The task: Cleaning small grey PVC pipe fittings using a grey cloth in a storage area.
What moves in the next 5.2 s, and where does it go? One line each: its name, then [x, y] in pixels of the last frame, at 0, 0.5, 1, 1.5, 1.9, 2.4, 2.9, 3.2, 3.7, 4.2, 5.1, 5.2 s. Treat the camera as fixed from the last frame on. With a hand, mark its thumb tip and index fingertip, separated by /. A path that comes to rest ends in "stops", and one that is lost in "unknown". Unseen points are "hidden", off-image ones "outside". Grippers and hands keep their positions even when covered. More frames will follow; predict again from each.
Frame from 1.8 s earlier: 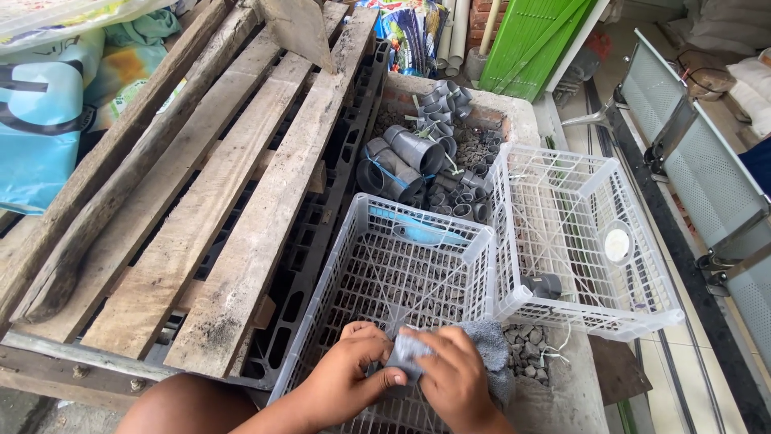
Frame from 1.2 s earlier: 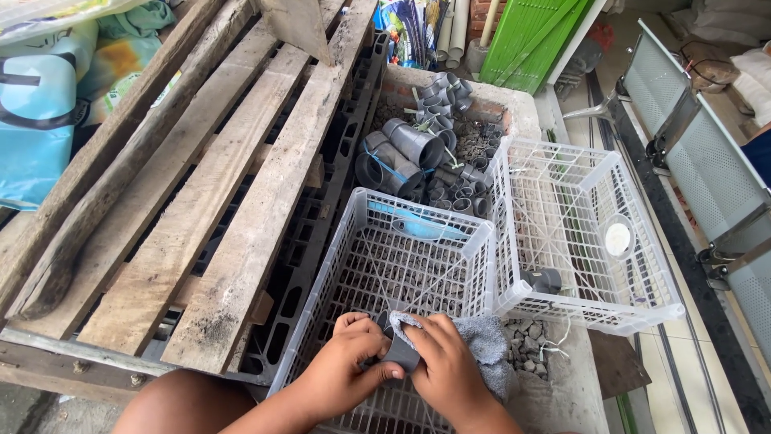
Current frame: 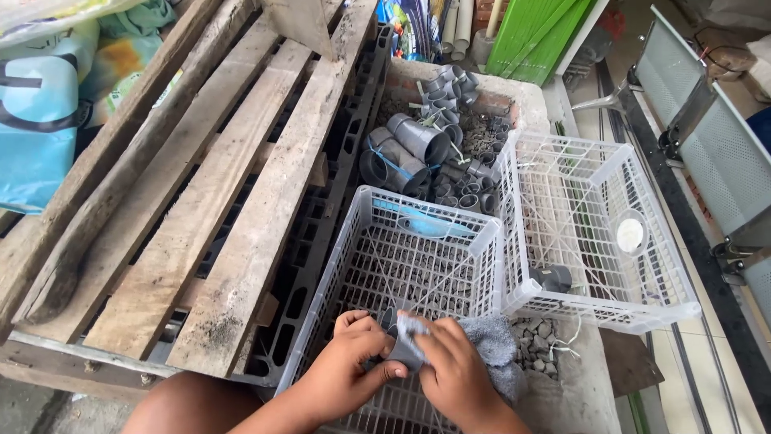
left hand: [408, 372]/[379, 366] [403, 362]/[382, 356] [407, 367]/[381, 366] [397, 357]/[377, 363] [405, 361]/[383, 361] [407, 364]/[388, 359] [406, 360]/[389, 359] stops
right hand: [430, 353]/[406, 324] [425, 352]/[417, 341] [418, 374]/[413, 346] [412, 361]/[414, 360] [412, 358]/[415, 344] [415, 350]/[414, 341] [415, 348]/[413, 342] [417, 344]/[412, 336] [418, 345]/[410, 329] [417, 347]/[410, 330] [424, 363]/[413, 351] [421, 361]/[409, 345]

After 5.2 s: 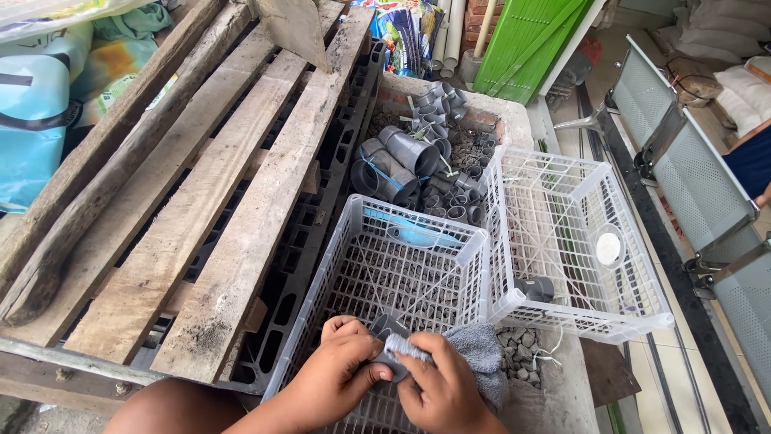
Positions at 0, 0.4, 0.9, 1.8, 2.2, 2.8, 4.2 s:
bunch of small grey PVC pipe fittings: [388, 341] [388, 339] [385, 339] [398, 361] [394, 355] [397, 357] [387, 358]
left hand: [392, 367]/[369, 370] [394, 370]/[371, 365] [394, 368]/[371, 367] [404, 390]/[376, 380] [400, 389]/[378, 375] [400, 385]/[376, 377] [402, 381]/[375, 375]
right hand: [410, 367]/[400, 351] [420, 355]/[403, 329] [416, 359]/[398, 335] [402, 362]/[399, 345] [407, 359]/[396, 354] [410, 357]/[395, 332] [404, 363]/[390, 354]

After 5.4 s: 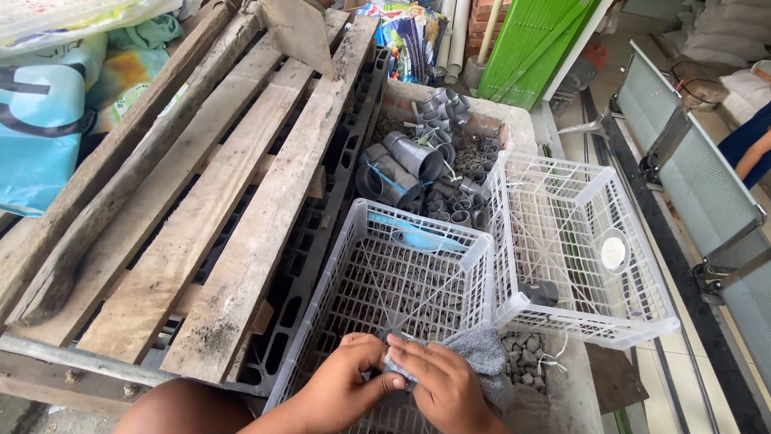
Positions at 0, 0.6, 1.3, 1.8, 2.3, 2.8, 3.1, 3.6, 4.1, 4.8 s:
bunch of small grey PVC pipe fittings: [393, 357] [390, 345] [394, 342] [388, 343] [387, 339] [390, 346] [394, 354] [389, 351] [385, 343] [391, 350]
left hand: [407, 382]/[382, 380] [396, 369]/[379, 367] [400, 376]/[383, 375] [402, 381]/[385, 376] [404, 376]/[393, 371] [403, 387]/[392, 372] [409, 398]/[393, 374] [405, 394]/[391, 376] [400, 391]/[389, 381] [405, 400]/[391, 377]
right hand: [409, 364]/[393, 349] [417, 362]/[399, 327] [400, 372]/[402, 354] [398, 371]/[400, 339] [404, 365]/[405, 350] [403, 359]/[408, 358] [409, 358]/[412, 355] [403, 370]/[407, 373] [400, 375]/[405, 380] [411, 350]/[410, 351]

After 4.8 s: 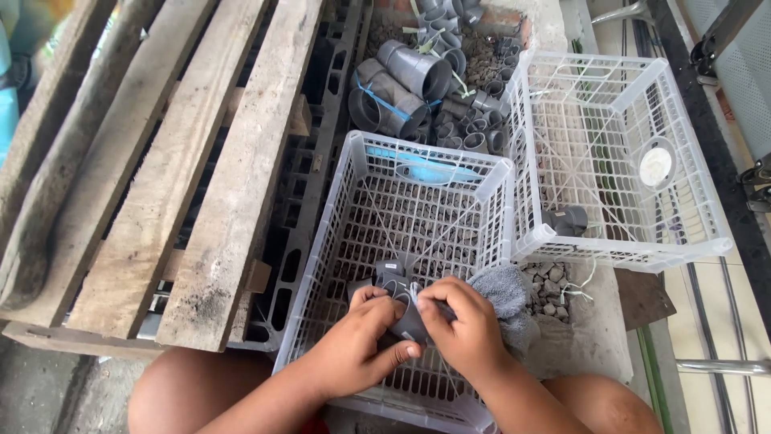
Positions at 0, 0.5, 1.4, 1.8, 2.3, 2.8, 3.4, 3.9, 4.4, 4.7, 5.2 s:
bunch of small grey PVC pipe fittings: [399, 301] [400, 307] [404, 317] [405, 310] [403, 305] [410, 319] [411, 318] [407, 316] [397, 299] stops
left hand: [416, 353]/[401, 328] [413, 346]/[394, 338] [410, 352]/[397, 345] [413, 352]/[394, 347] [409, 346]/[395, 338] [409, 353]/[396, 344] [410, 348]/[400, 345] [408, 346]/[399, 335] [406, 327]/[388, 321] [407, 326]/[391, 322] [402, 325]/[388, 329]
right hand: [420, 302]/[420, 302] [418, 310]/[421, 313] [422, 301]/[420, 301] [421, 322]/[422, 320] [415, 332]/[417, 325] [424, 300]/[420, 297] [433, 310]/[420, 295] [413, 316]/[414, 300] [415, 317]/[405, 305] [415, 306]/[412, 290] [422, 306]/[416, 286]

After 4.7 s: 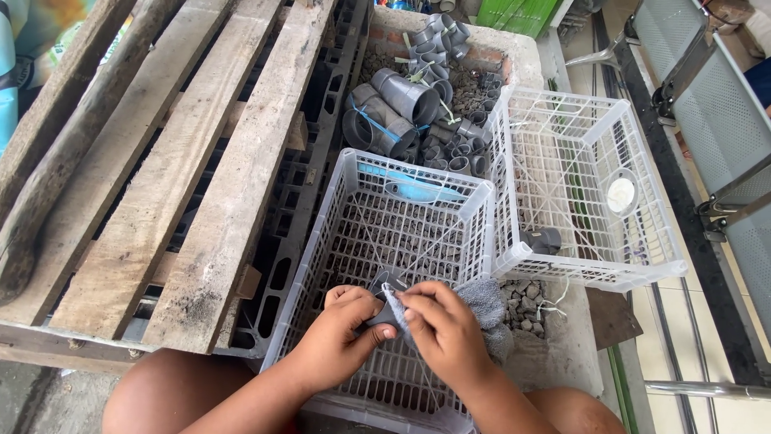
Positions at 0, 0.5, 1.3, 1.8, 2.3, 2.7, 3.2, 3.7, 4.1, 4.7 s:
bunch of small grey PVC pipe fittings: [384, 303] [389, 306] [390, 303] [390, 301] [393, 311] [393, 317] [394, 319] [387, 319] stops
left hand: [395, 333]/[379, 329] [391, 330]/[376, 335] [389, 328]/[384, 332] [389, 330]/[389, 335] [392, 348]/[387, 341] [390, 342]/[389, 335] [396, 335]/[389, 323] [382, 326]/[392, 293] [389, 333]/[395, 294] [401, 343]/[404, 307]
right hand: [404, 312]/[401, 297] [409, 313]/[404, 293] [403, 327]/[402, 313] [404, 327]/[405, 320] [412, 329]/[406, 313] [415, 340]/[404, 297] [419, 314]/[411, 297] [411, 325]/[400, 302] [403, 327]/[399, 297] [402, 319]/[396, 308]

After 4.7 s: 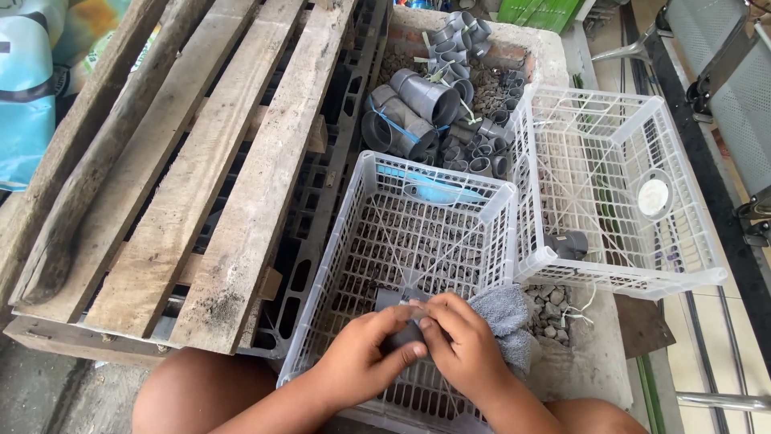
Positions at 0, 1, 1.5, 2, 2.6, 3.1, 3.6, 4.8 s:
left hand: [421, 350]/[424, 313] [430, 385]/[443, 340] [405, 361]/[418, 376] [406, 354]/[416, 373] [411, 362]/[416, 384] [405, 375]/[420, 401] [410, 377]/[420, 401] [424, 385]/[427, 395]
right hand: [422, 326]/[416, 314] [418, 340]/[418, 330] [426, 340]/[425, 337] [423, 336]/[431, 346] [423, 314]/[426, 328] [420, 334]/[415, 330] [416, 342]/[417, 344] [418, 332]/[412, 332]

